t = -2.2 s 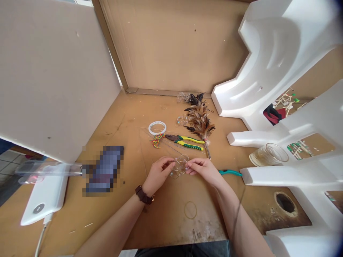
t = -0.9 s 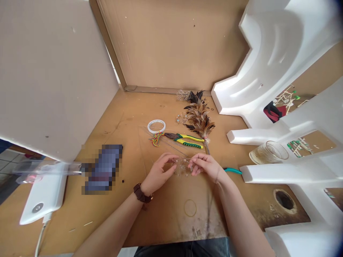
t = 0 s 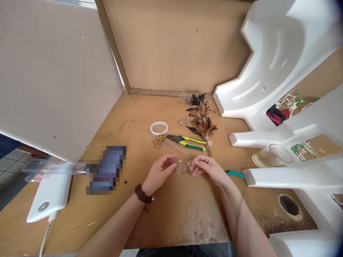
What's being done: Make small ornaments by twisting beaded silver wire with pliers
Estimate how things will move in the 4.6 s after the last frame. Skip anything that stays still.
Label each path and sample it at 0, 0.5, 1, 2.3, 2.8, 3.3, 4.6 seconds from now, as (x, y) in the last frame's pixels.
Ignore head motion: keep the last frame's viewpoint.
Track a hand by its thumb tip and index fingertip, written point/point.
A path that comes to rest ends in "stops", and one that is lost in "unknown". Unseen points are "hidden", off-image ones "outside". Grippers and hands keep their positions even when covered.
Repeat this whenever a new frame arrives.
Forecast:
beaded silver wire ornament: (183, 168) (182, 174) (182, 179) (189, 191) (192, 183) (185, 168) (183, 172)
left hand: (177, 165)/(178, 159) (176, 165)/(175, 163) (179, 167)/(179, 166) (182, 178)/(180, 177) (179, 176)/(182, 174) (180, 172)/(182, 172) (182, 173)/(180, 179)
right hand: (194, 161)/(193, 165) (198, 157)/(197, 161) (184, 172)/(182, 172) (187, 176)/(187, 177) (189, 172)/(189, 174) (187, 171)/(183, 171) (184, 174)/(185, 176)

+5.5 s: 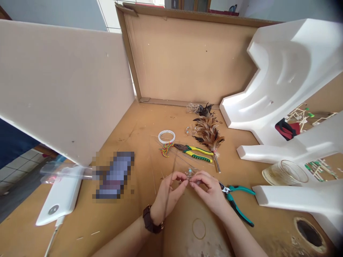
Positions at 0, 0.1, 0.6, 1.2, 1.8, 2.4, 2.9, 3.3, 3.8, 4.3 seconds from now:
beaded silver wire ornament: (190, 176) (189, 175) (191, 177) (191, 179) (192, 176) (192, 190) (190, 186) (193, 184) (192, 182) (189, 193)
right hand: (191, 183)/(190, 184) (192, 183)/(190, 182) (193, 180)/(192, 180) (195, 179)/(194, 181) (200, 173)/(201, 177) (200, 172)/(198, 177) (183, 201)/(191, 165) (188, 195)/(196, 162) (189, 191)/(196, 162) (193, 183)/(190, 181)

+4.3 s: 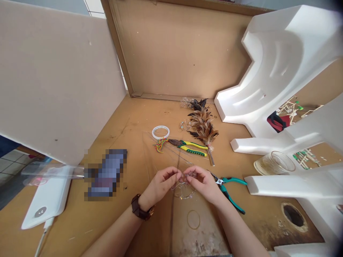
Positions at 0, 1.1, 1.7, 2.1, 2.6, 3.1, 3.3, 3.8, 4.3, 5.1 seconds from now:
beaded silver wire ornament: (183, 187) (187, 178) (180, 175) (180, 176) (180, 174) (181, 175) (181, 175) (184, 172) (185, 169) (192, 171)
left hand: (182, 174)/(183, 178) (179, 177)/(185, 169) (174, 165)/(178, 166) (175, 166)/(179, 166) (173, 165)/(176, 164) (174, 166)/(178, 166) (174, 166)/(178, 166) (174, 166)/(178, 165) (172, 165)/(179, 160) (177, 172)/(179, 166)
right hand: (187, 177)/(184, 175) (191, 166)/(183, 170) (183, 182)/(180, 169) (190, 169)/(181, 168) (188, 174)/(183, 166) (191, 168)/(184, 168) (190, 168)/(183, 169) (181, 180)/(186, 159) (190, 167)/(191, 156) (197, 165)/(191, 161)

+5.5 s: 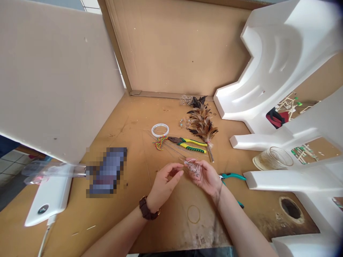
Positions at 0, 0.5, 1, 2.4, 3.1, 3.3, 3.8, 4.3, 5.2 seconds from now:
beaded silver wire ornament: (193, 170) (190, 174) (183, 170) (184, 174) (183, 175) (184, 176) (184, 179) (183, 181) (183, 183)
left hand: (182, 172)/(184, 168) (183, 171)/(182, 174) (178, 168)/(181, 166) (174, 163)/(176, 166) (173, 163)/(175, 164) (173, 164)/(176, 165) (175, 166)/(177, 167) (177, 168)/(177, 171) (178, 170)/(177, 174)
right hand: (195, 163)/(189, 159) (189, 167)/(183, 165) (188, 163)/(183, 161) (191, 164)/(186, 163) (188, 168)/(184, 167) (188, 169)/(185, 168) (187, 170)/(186, 171) (186, 173)/(184, 171) (189, 176)/(183, 174)

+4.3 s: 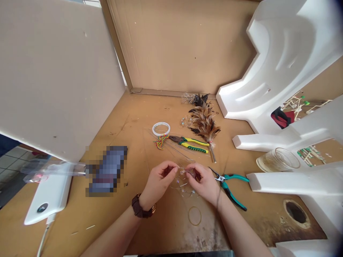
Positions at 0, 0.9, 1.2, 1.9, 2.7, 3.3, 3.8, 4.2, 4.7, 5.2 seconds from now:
beaded silver wire ornament: (185, 183) (185, 184) (185, 185) (186, 187) (187, 184) (185, 182) (186, 178) (185, 179) (183, 178) (177, 181)
left hand: (178, 169)/(178, 172) (179, 171)/(178, 175) (179, 172)/(181, 177) (180, 177)/(181, 180) (181, 177)/(182, 179) (181, 176)/(183, 176) (182, 176)/(183, 178) (182, 177)/(183, 179) (179, 173)/(180, 174) (173, 164)/(173, 168)
right hand: (188, 174)/(185, 172) (191, 177)/(185, 175) (190, 175)/(187, 175) (187, 176)/(183, 174) (186, 172)/(182, 174) (186, 169)/(184, 176) (186, 169)/(184, 175) (186, 170)/(183, 175) (189, 167)/(185, 174) (186, 177)/(182, 176)

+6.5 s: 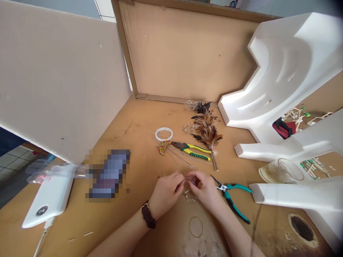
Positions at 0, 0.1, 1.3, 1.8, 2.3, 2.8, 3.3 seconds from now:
beaded silver wire ornament: (188, 193) (188, 194) (182, 192) (182, 193) (180, 195) (180, 202) (180, 201)
teal-handled needle-nose pliers: (229, 191) (229, 191) (229, 191) (229, 191) (229, 191) (230, 196) (224, 203)
left hand: (182, 182)/(182, 187) (182, 183)/(182, 189) (179, 170)/(180, 177) (178, 171)/(179, 180) (177, 171)/(179, 180) (179, 174)/(180, 182) (183, 179)/(185, 189)
right hand: (191, 182)/(187, 178) (191, 182)/(186, 180) (186, 181)/(184, 183) (185, 182)/(184, 184) (194, 184)/(191, 173) (233, 206)/(227, 190) (233, 210)/(228, 202)

